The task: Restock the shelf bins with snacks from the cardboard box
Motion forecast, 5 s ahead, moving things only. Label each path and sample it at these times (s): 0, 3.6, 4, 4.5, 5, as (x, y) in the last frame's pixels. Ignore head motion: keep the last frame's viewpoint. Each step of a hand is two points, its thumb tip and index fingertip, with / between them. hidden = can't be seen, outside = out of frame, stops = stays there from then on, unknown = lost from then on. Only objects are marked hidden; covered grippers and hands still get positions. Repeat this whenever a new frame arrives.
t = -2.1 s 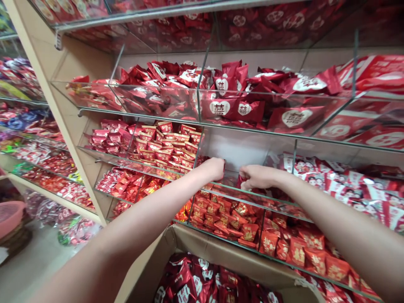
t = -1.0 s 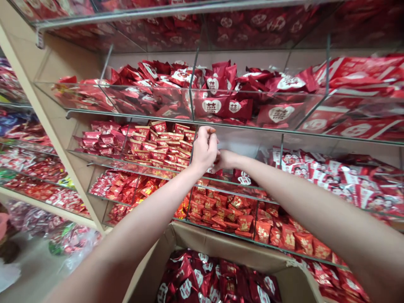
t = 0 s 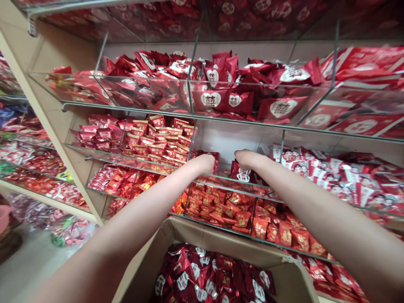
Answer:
right hand: (242, 171)/(237, 164) (217, 152)/(216, 154) (213, 165)/(214, 162) (215, 167)/(213, 164) (246, 182)/(244, 177)

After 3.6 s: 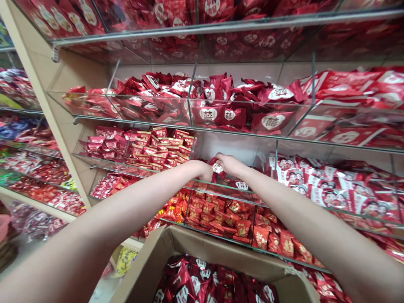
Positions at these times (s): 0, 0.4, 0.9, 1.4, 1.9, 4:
dark red snack packet with white label: hidden hidden hidden (240, 182) (226, 180) hidden
right hand: (216, 161)/(215, 163) (212, 174)/(214, 171) (215, 176)/(213, 173) (245, 191)/(243, 185) (232, 186)/(221, 178) (228, 177)/(229, 173)

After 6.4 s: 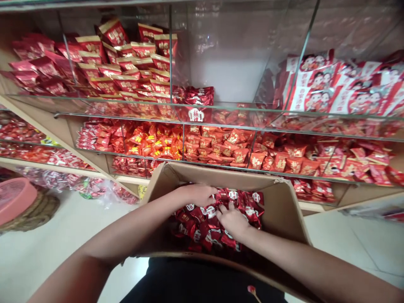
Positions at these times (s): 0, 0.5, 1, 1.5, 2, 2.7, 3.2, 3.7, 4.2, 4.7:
dark red snack packet with white label: hidden hidden (234, 182) (224, 177) (233, 79) (221, 99) (221, 95) stops
dark red snack packet with white label: hidden hidden (206, 185) (205, 186) (203, 187) (209, 185) (198, 173) (215, 170) (221, 169) (210, 173)
left hand: (213, 204)/(215, 202) (219, 193)/(221, 191) (217, 192)/(220, 178) (214, 175)/(211, 185) (203, 175)/(208, 168) (214, 189)/(212, 171) (198, 166)/(191, 152) (217, 175)/(213, 168) (214, 169)/(214, 167) (215, 175)/(206, 151)
right hand: (224, 217)/(218, 215) (223, 202)/(215, 189) (239, 178)/(234, 177) (223, 184)/(221, 179) (233, 95)/(232, 85) (223, 94)/(225, 87) (214, 86)/(220, 85) (223, 171)/(220, 174) (229, 172)/(226, 164) (224, 177)/(223, 165)

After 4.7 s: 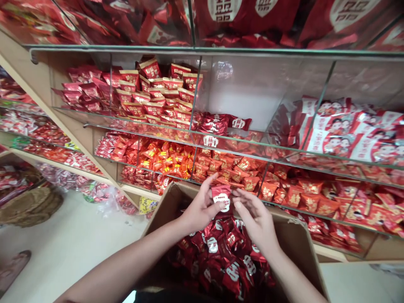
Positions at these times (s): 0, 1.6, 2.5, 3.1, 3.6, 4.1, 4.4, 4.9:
dark red snack packet with white label: (221, 199) hidden (237, 125) stops
dark red snack packet with white label: hidden hidden hidden hidden hidden (226, 213) (234, 205) (237, 199)
left hand: (227, 204)/(220, 175) (216, 213)/(229, 208) (204, 258)/(218, 229) (204, 240)/(208, 235) (206, 229)/(209, 229) (229, 223)/(220, 228) (232, 208)/(228, 210) (228, 199)/(225, 201)

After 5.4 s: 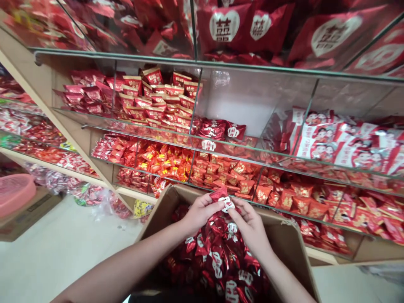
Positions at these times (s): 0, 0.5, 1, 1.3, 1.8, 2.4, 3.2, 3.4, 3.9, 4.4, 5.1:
dark red snack packet with white label: (225, 202) (223, 208) (238, 198) (238, 125) (232, 134) (231, 132) (230, 133) (230, 134) (234, 131) stops
dark red snack packet with white label: hidden hidden (211, 232) (214, 226) (214, 228) (213, 231) (213, 228) (211, 226) (219, 197) (237, 194) (233, 195)
left hand: (225, 203)/(227, 200) (229, 213)/(230, 204) (224, 218)/(227, 213) (222, 213)/(223, 217) (222, 228)/(226, 231) (220, 220)/(222, 228) (219, 218)/(221, 225) (217, 207)/(218, 217) (218, 169)/(219, 181) (234, 182)/(232, 187) (237, 202)/(233, 176)
right hand: (232, 210)/(231, 200) (232, 214)/(230, 214) (249, 203)/(245, 202) (245, 119)/(249, 121) (236, 140)/(240, 135) (239, 134)/(240, 126) (229, 139)/(235, 125) (227, 137)/(235, 125) (219, 213)/(225, 193) (243, 205)/(238, 209) (244, 201)/(241, 196)

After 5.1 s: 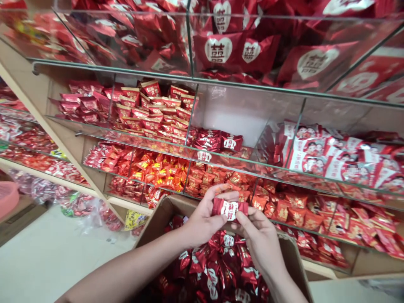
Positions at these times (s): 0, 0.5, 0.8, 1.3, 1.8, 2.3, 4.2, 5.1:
dark red snack packet with white label: (230, 210) (241, 217) (237, 217) (230, 214) (234, 148) (229, 148) stops
left hand: (234, 218)/(230, 190) (241, 218)/(240, 209) (238, 220)/(237, 208) (230, 205)/(226, 208) (236, 221)/(231, 220) (231, 255)/(237, 253) unknown
right hand: (241, 216)/(239, 210) (246, 218)/(246, 211) (234, 227)/(232, 218) (240, 223)/(239, 213) (239, 145)/(237, 142) (232, 146)/(233, 141) (276, 222)/(272, 214) (238, 208)/(237, 205)

